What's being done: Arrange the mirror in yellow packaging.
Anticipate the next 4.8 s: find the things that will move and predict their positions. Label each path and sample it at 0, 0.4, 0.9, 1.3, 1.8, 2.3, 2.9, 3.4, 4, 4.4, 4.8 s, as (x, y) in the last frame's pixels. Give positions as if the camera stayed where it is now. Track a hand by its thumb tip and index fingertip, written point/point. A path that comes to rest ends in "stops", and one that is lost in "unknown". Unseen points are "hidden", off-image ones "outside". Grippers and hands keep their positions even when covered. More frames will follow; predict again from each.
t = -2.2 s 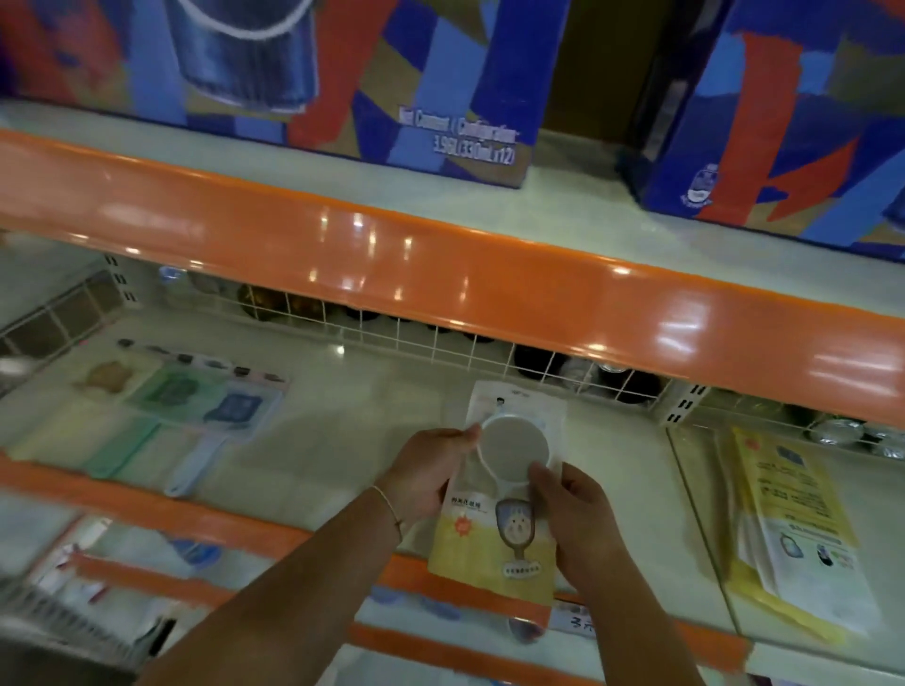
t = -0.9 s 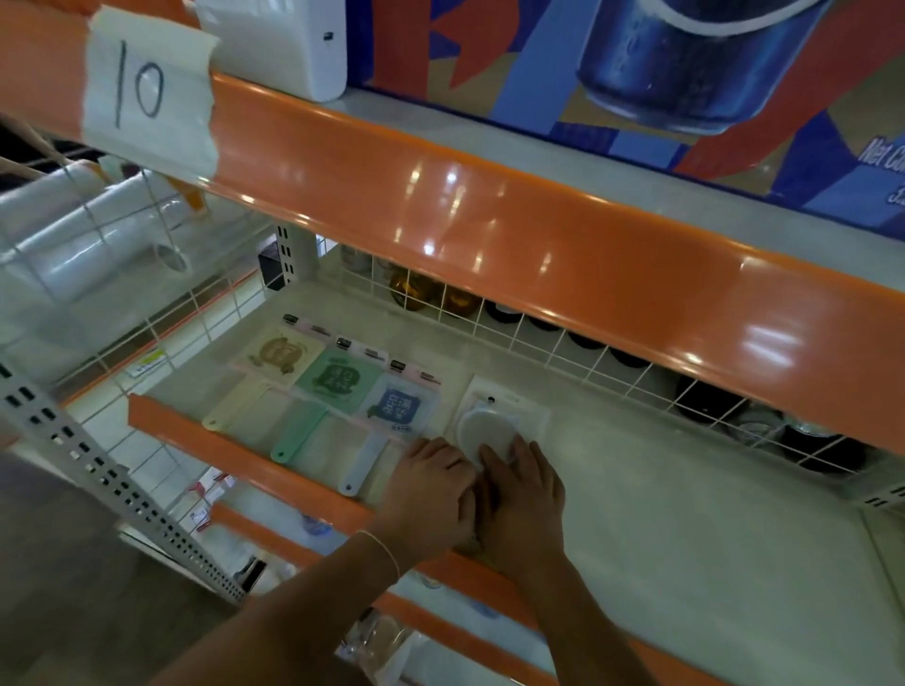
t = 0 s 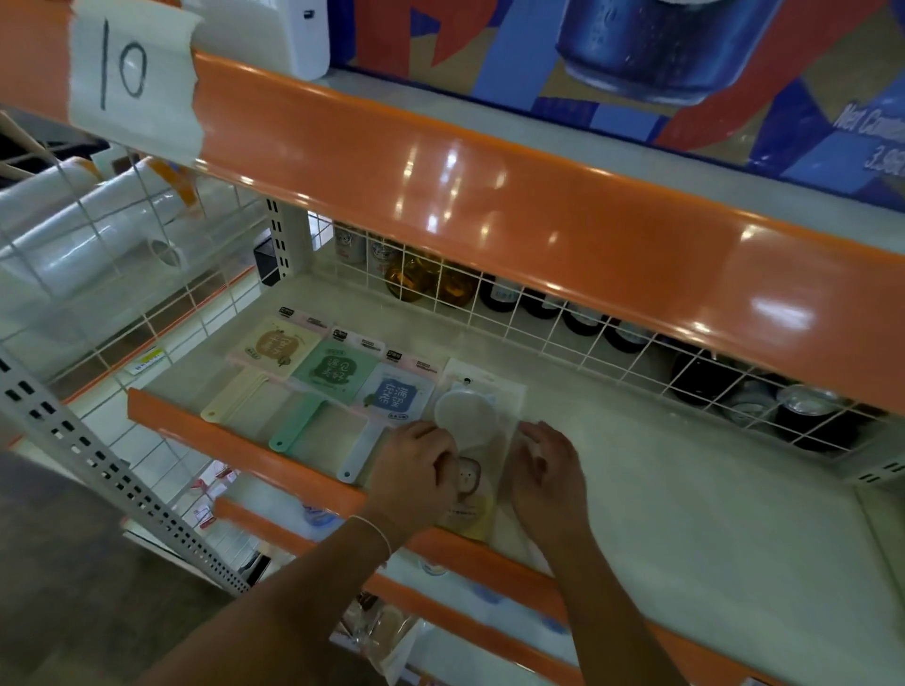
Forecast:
pale blue hand mirror in yellow packaging: (465, 453) (451, 440) stops
green hand mirror in yellow packaging: outside outside outside outside outside outside (593, 496) (554, 495) (604, 484) (569, 509) (578, 489)
left hand: (448, 454)/(447, 467) (527, 462)/(531, 473) (902, 566)/(898, 531) outside outside outside/(874, 545) (565, 446)/(565, 404) (516, 438)/(545, 439) (558, 449)/(538, 468) (552, 447)/(552, 464) (522, 425)/(517, 449)
right hand: (518, 444)/(514, 433) (686, 504)/(680, 487) outside outside outside outside (672, 529)/(675, 491) (583, 482)/(576, 465) (646, 450)/(618, 479) (614, 467)/(585, 478) (592, 470)/(625, 448)

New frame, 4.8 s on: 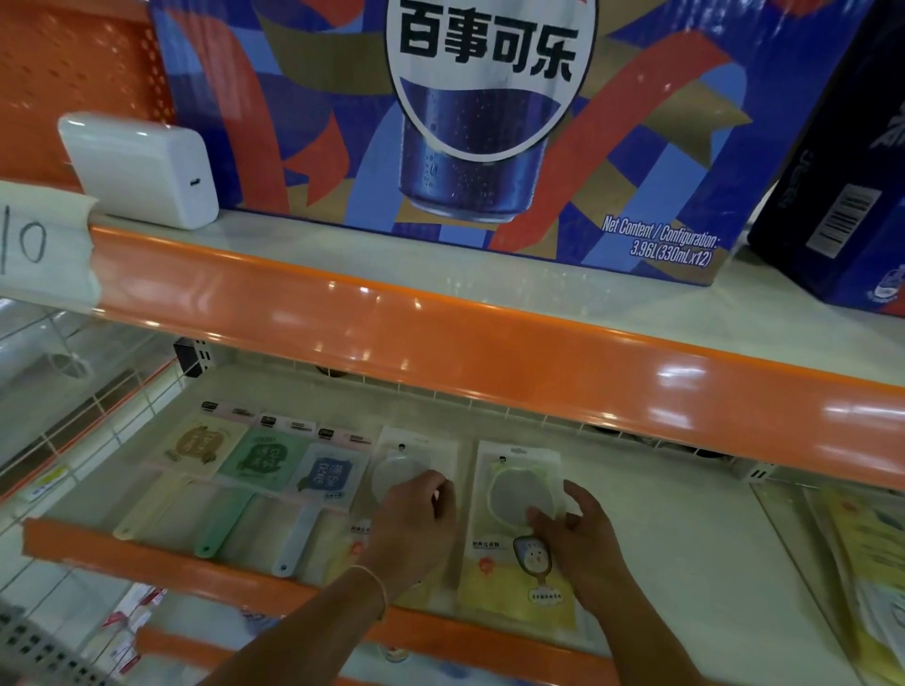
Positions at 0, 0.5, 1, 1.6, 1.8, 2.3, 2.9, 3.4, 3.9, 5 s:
green hand mirror in yellow packaging: (518, 535) (504, 533) (492, 534) (487, 533) stops
green hand mirror in yellow packaging: (873, 580) (873, 580) (873, 580) (873, 580) (873, 580) (873, 580) (853, 585) (866, 588) (782, 569) (561, 550)
left hand: (452, 482)/(450, 507) (427, 550)/(430, 523) (435, 550)/(430, 525) (442, 557)/(432, 523) (448, 552)/(428, 537) (660, 528)/(638, 503) (904, 605)/(860, 572) (892, 610)/(847, 576) (813, 551)/(797, 565) (532, 513)/(548, 531)
right hand: (524, 514)/(552, 487) (490, 537)/(492, 506) (479, 529)/(484, 524) (471, 535)/(477, 517) (481, 539)/(485, 515) (696, 541)/(697, 524) (899, 604)/outside outside (877, 586)/(869, 600) (620, 528)/(618, 496)

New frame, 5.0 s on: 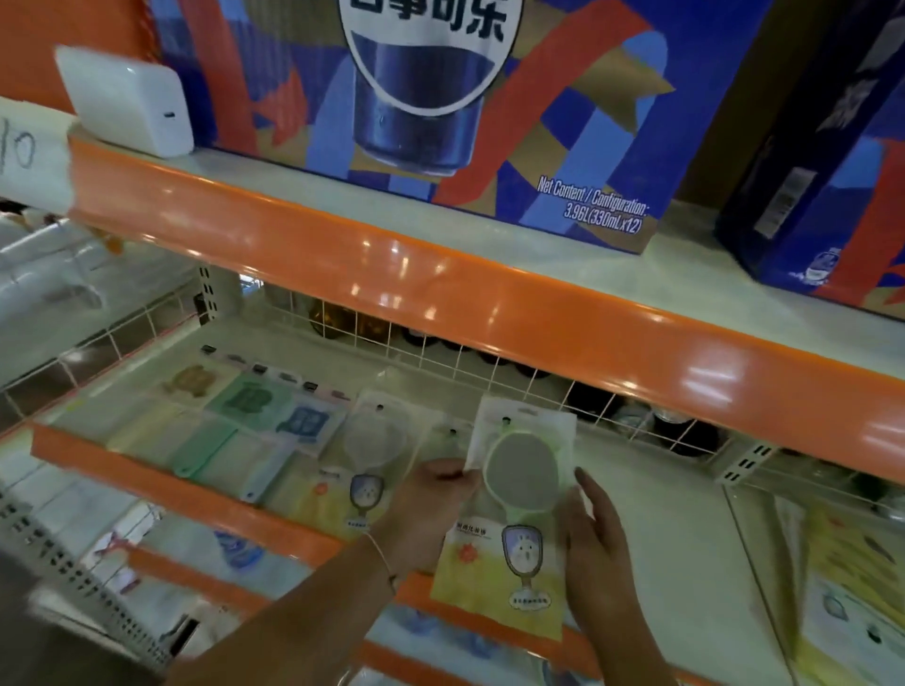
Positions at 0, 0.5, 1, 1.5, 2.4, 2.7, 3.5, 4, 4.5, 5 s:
green hand mirror in yellow packaging: (512, 516) (533, 527) (472, 505) (459, 503) (453, 501) (452, 502) (446, 495) stops
green hand mirror in yellow packaging: (855, 601) (855, 601) (855, 601) (855, 601) (855, 601) (855, 601) (855, 601) (821, 600) (814, 588) (732, 546)
left hand: (484, 475)/(493, 489) (411, 476)/(408, 480) (401, 495)/(399, 494) (394, 493)/(399, 496) (402, 496)/(398, 490) (402, 495)/(397, 490) (522, 481)/(514, 495) (777, 580)/(764, 561) (834, 617)/(816, 591) (745, 555)/(734, 524)
right hand: (564, 497)/(570, 470) (542, 522)/(556, 504) (486, 489)/(493, 473) (471, 499)/(491, 493) (468, 495)/(486, 481) (478, 496)/(485, 487) (638, 532)/(631, 520) (852, 621)/(876, 627) (874, 634)/outside (852, 598)/(836, 592)

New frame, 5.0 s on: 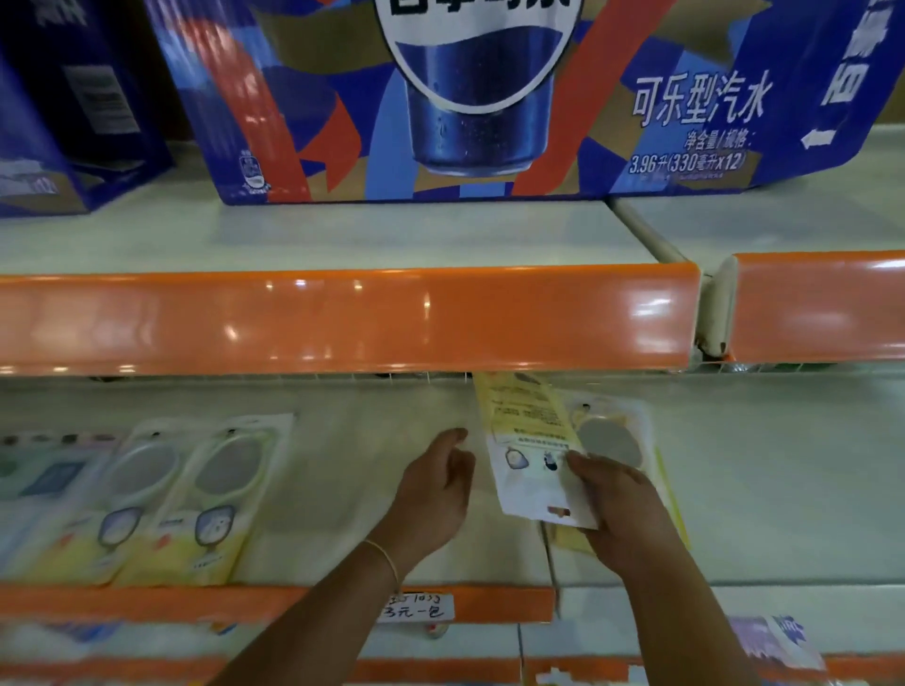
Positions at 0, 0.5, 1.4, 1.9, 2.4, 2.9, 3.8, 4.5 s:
green hand mirror in yellow packaging: (532, 447) (365, 474) (177, 494) (312, 494) (262, 500) (231, 503) (221, 502) (210, 501)
left hand: (469, 458)/(469, 432) (288, 468)/(306, 423) (96, 466)/(64, 500) (100, 506)/(116, 515) (137, 516)/(167, 495) (142, 521)/(166, 498) (145, 522)/(165, 502) (156, 470)/(177, 464)
right hand: (564, 462)/(555, 462) (391, 463)/(362, 470) (147, 457)/(183, 504) (292, 484)/(278, 506) (265, 479)/(259, 503) (231, 488)/(249, 502) (234, 491)/(267, 470) (331, 446)/(330, 443)

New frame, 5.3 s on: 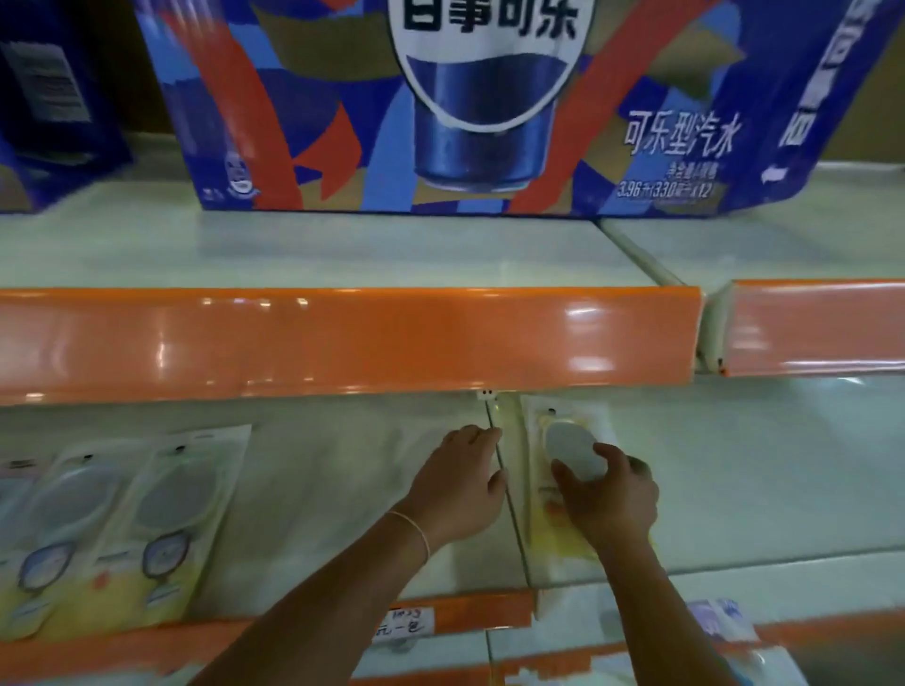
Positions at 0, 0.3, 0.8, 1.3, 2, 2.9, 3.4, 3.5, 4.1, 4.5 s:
yellow hand mirror in yellow packaging: (574, 475) (574, 476) (587, 468) (469, 490) (281, 518) (318, 508) (285, 514) stops
left hand: (506, 463)/(499, 423) (534, 476)/(519, 427) (530, 477)/(513, 431) (419, 442)/(438, 448) (221, 459)/(210, 496) (138, 575)/(155, 532) (146, 589)/(167, 533) stops
right hand: (554, 464)/(594, 450) (554, 482)/(611, 446) (594, 460)/(621, 435) (482, 461)/(484, 483) (290, 500)/(305, 470) (320, 486)/(338, 473) (226, 529)/(278, 491) (226, 529)/(278, 490) (231, 537)/(274, 508) (222, 541)/(274, 504)

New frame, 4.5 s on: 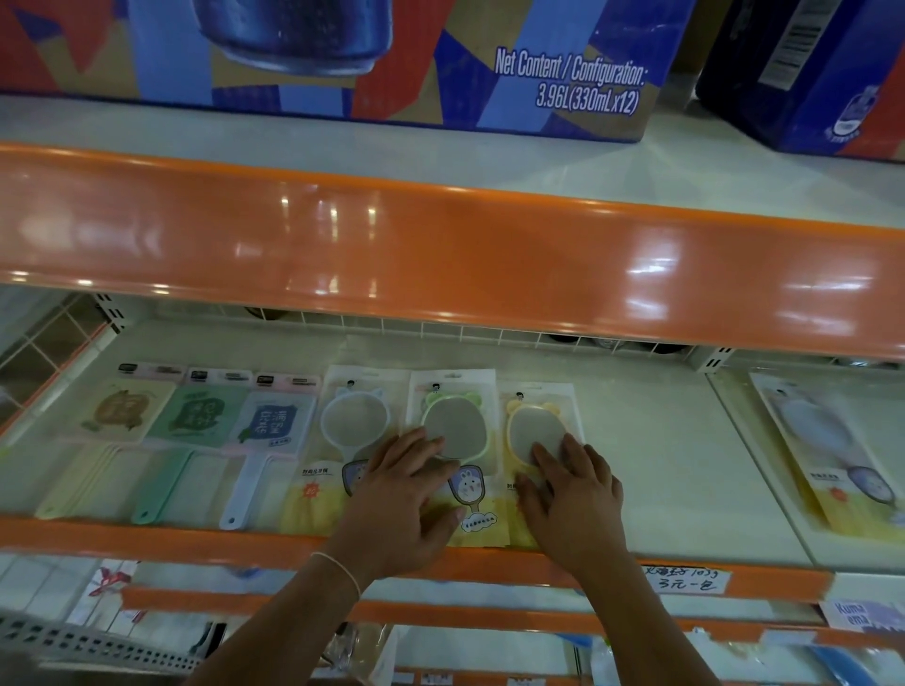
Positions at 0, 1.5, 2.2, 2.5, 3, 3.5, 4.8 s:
yellow hand mirror in yellow packaging: (546, 464) (540, 465) (522, 464) stops
pink hand mirror in yellow packaging: (833, 453) (833, 453) (833, 453) (831, 459) (848, 457) (811, 460) (559, 478)
left hand: (461, 509)/(458, 461) (466, 461)/(461, 433) (805, 435)/(776, 402) (837, 470)/(808, 438) (835, 465)/(802, 435) (765, 406)/(774, 426) (513, 430)/(502, 469)
right hand: (525, 479)/(534, 449) (571, 458)/(572, 445) (866, 442)/(876, 432) (830, 476)/(862, 448) (874, 465)/(899, 427) (861, 471)/(859, 416) (571, 471)/(577, 448)

